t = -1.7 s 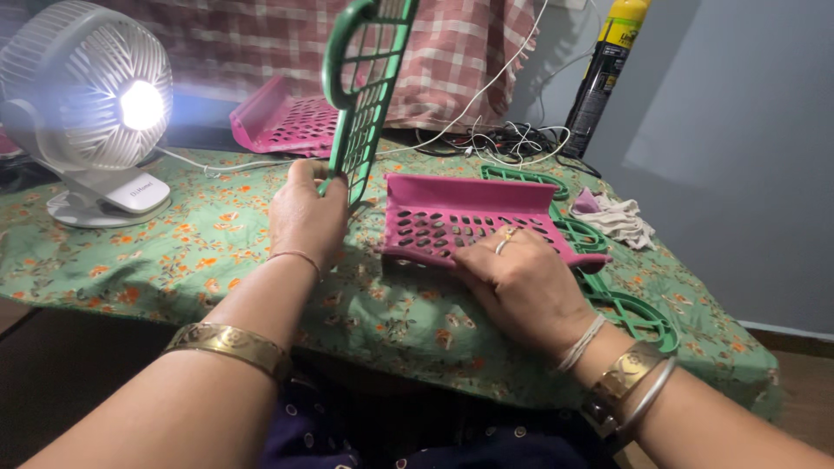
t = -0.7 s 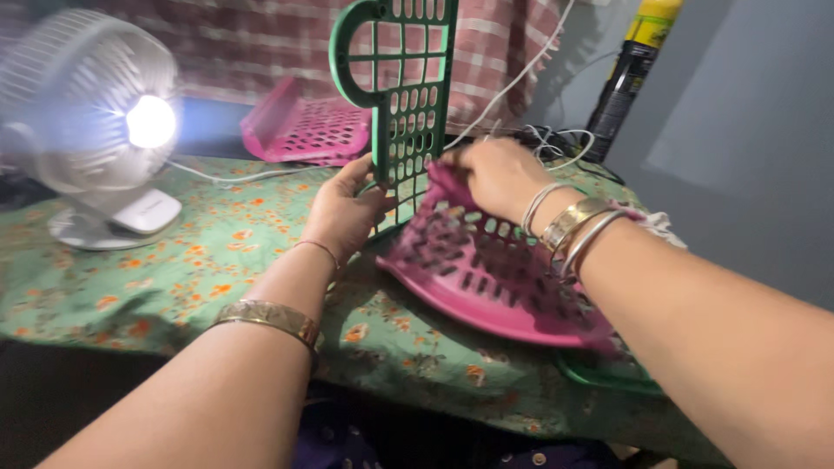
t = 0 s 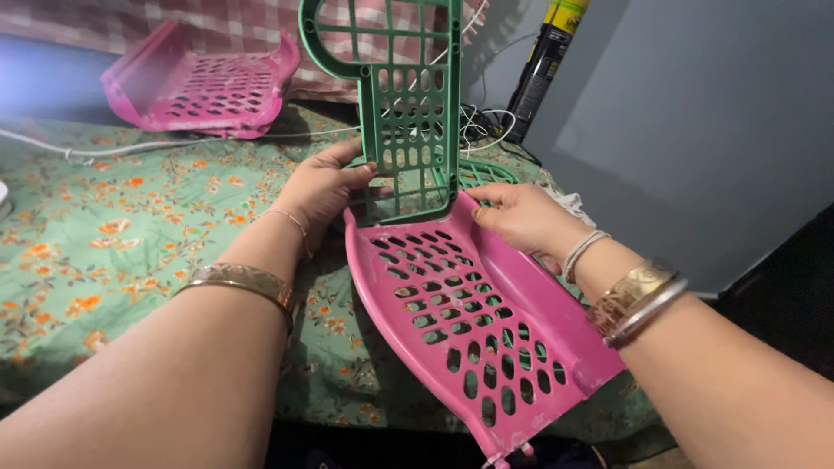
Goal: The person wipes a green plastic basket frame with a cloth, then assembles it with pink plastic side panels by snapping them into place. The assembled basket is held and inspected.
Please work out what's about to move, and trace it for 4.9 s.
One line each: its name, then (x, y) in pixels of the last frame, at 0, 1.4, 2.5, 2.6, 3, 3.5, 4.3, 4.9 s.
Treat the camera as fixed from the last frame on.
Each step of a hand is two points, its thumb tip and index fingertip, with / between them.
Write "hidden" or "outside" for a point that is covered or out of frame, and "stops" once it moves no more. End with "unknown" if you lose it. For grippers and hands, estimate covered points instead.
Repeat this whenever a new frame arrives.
pink perforated plastic panel: (476, 317) (481, 290) (485, 280) (479, 289) (477, 291) (464, 297) (457, 303) (450, 301)
left hand: (378, 167)/(390, 139) (357, 174)/(381, 148) (327, 136)/(369, 161) (306, 117)/(360, 157) (298, 177)/(315, 172) (310, 197)/(315, 174) (300, 197)/(288, 175) (302, 189)/(306, 179)
right hand: (478, 214)/(462, 199) (458, 203)/(439, 198) (435, 193)/(420, 189) (445, 195)/(427, 184) (440, 198)/(424, 185) (444, 206)/(429, 182) (445, 211)/(433, 189) (442, 210)/(437, 191)

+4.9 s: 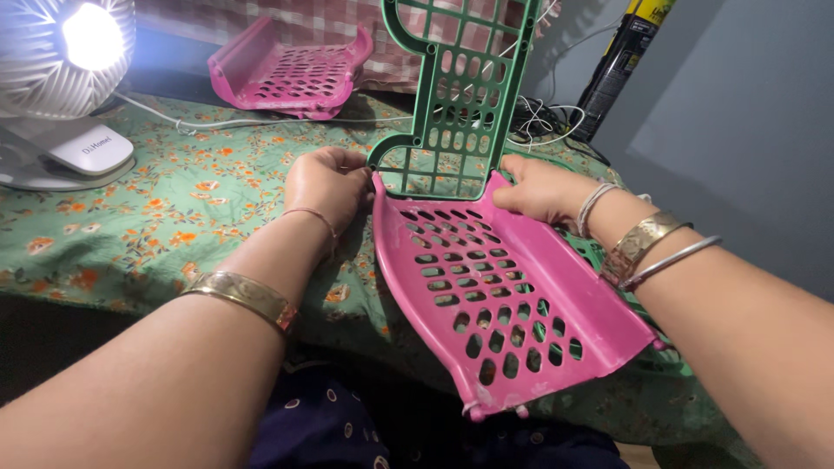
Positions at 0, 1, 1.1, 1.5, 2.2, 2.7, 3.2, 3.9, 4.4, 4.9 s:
green plastic lattice frame: (467, 76) (473, 80) (472, 79) (482, 72) (478, 73) (473, 67) (457, 69) (437, 80) (453, 104) (427, 92)
pink perforated plastic panel: (498, 289) (503, 287) (503, 290) (505, 288) (504, 294) (501, 286) (522, 255) (512, 240) (515, 246) (508, 240)
left hand: (367, 170)/(370, 162) (374, 181)/(380, 156) (374, 179)/(379, 156) (373, 198)/(391, 155) (395, 198)/(395, 176) (394, 190)/(400, 154) (409, 188)/(416, 157) (379, 91)/(439, 127) (390, 86)/(460, 137) (383, 79)/(440, 127)
right hand: (497, 199)/(493, 182) (490, 197)/(491, 174) (486, 194)/(489, 172) (487, 191)/(485, 165) (490, 191)/(482, 169) (493, 184)/(487, 167) (468, 166)/(465, 145) (459, 155)/(466, 150) (453, 147)/(465, 133) (449, 155)/(464, 145)

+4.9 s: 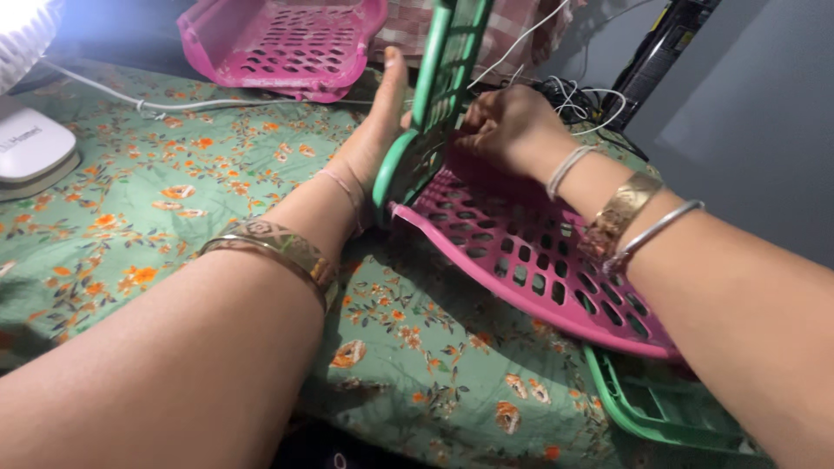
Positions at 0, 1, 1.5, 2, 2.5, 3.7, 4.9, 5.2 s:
green plastic lattice frame: (446, 72) (465, 14) (433, 21) (436, 8) (422, 13) (408, 64) (405, 5) (433, 7)
pink perforated plastic panel: (528, 248) (553, 254) (538, 230) (536, 228) (536, 228) (543, 232) (520, 233) (520, 233)
green plastic lattice frame: (652, 397) (652, 397) (652, 397) (755, 331) (741, 322) (720, 348) (654, 254) (672, 258)
left hand: (390, 53)/(459, 117) (370, 234)/(359, 206) (372, 234)/(358, 213) (368, 225)/(355, 207) (366, 223)/(355, 206) (362, 210)/(353, 196) (333, 201)/(316, 180) (363, 211)/(342, 187)
right hand: (466, 147)/(484, 135) (414, 294)/(415, 246) (454, 307)/(456, 248) (641, 370)/(646, 344) (686, 288)/(685, 263) (391, 217)/(397, 214) (620, 273)/(615, 243) (623, 257)/(623, 238)

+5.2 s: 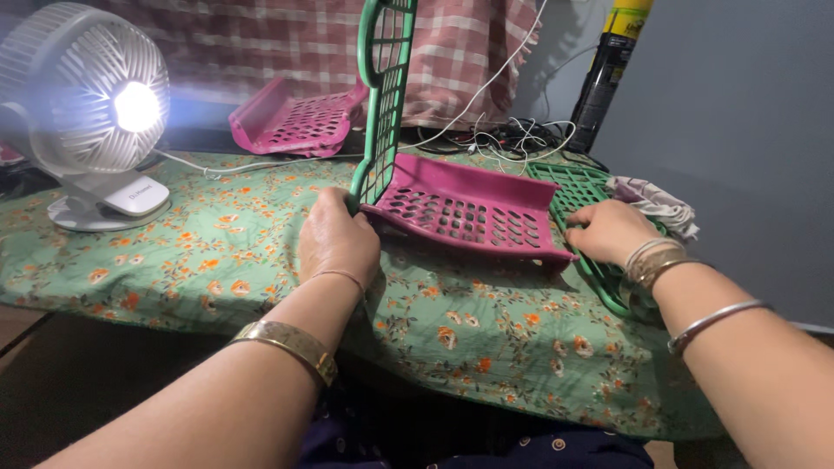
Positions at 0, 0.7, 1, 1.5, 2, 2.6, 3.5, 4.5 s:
green plastic lattice frame: (387, 81) (385, 82) (392, 81) (396, 78) (395, 81) (396, 97) (380, 122) (392, 116)
pink perforated plastic panel: (467, 214) (467, 214) (467, 214) (467, 214) (467, 214) (482, 212) (478, 213) (465, 235)
white and purple cloth: (654, 206) (654, 206) (626, 188) (526, 77) (459, 155) stops
left hand: (360, 214)/(345, 202) (360, 228)/(342, 207) (356, 228)/(347, 207) (363, 231)/(346, 208) (365, 227)/(354, 208) (372, 226)/(364, 211) (375, 226)/(370, 205) (390, 180)/(388, 162)
right hand: (571, 234)/(572, 221) (511, 180)/(516, 176) (630, 202)/(637, 205) (534, 107)/(540, 88) (388, 210)/(392, 214) (409, 230)/(413, 231) (402, 230)/(409, 230) (414, 171)/(420, 171)

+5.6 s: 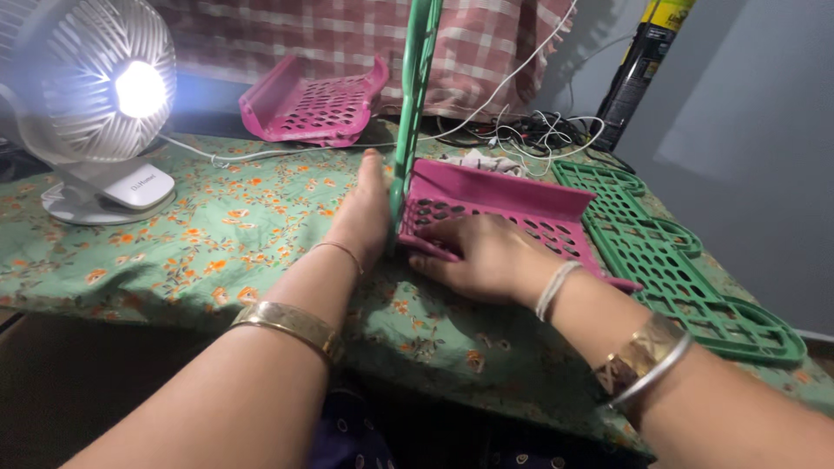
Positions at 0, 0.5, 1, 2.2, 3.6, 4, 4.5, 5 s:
green plastic lattice frame: (414, 91) (416, 84) (450, 23) (450, 23) (450, 23) (472, 51) (443, 65) (432, 59)
pink perforated plastic panel: (506, 219) (506, 211) (498, 183) (583, 265) stops
pink perforated plastic panel: (313, 104) (313, 104) (318, 101) (189, 79) (505, 161) (589, 189) (576, 223) (575, 227)
left hand: (370, 151)/(402, 188) (377, 173)/(383, 170) (284, 112)/(235, 124) (244, 109)/(219, 99) (438, 124)/(441, 118) (419, 166)/(387, 137) (395, 193)/(396, 147) (388, 183)/(388, 147)
right hand: (419, 267)/(422, 242) (414, 250)/(427, 243) (415, 238)/(447, 249) (411, 253)/(440, 241) (552, 239)/(502, 176) (543, 242)/(521, 188) (507, 266)/(505, 250) (479, 253)/(484, 243)

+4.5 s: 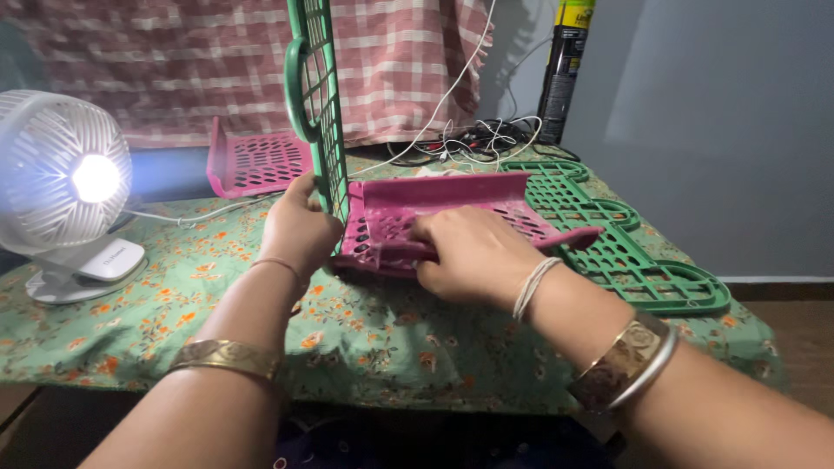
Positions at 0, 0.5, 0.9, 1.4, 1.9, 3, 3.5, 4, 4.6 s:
green plastic lattice frame: (322, 111) (313, 107) (303, 115) (309, 119) (315, 121) (322, 109) stops
pink perforated plastic panel: (463, 221) (462, 225) (447, 229) (439, 208) (435, 187) (453, 150) (452, 149) (452, 134) (445, 155)
left hand: (332, 221)/(328, 180) (326, 213)/(322, 180) (323, 195)/(301, 143) (333, 164)/(306, 115) (323, 160)/(324, 133) (320, 158)/(322, 129) (319, 162)/(320, 131) (318, 164)/(320, 132) (308, 158)/(294, 100)
right hand: (430, 269)/(429, 254) (403, 262)/(409, 252) (387, 263)/(402, 259) (383, 223)/(395, 216) (381, 182)/(380, 163) (398, 146)/(385, 137) (390, 143)/(385, 132) (388, 128)/(380, 112) (383, 158)/(374, 133)

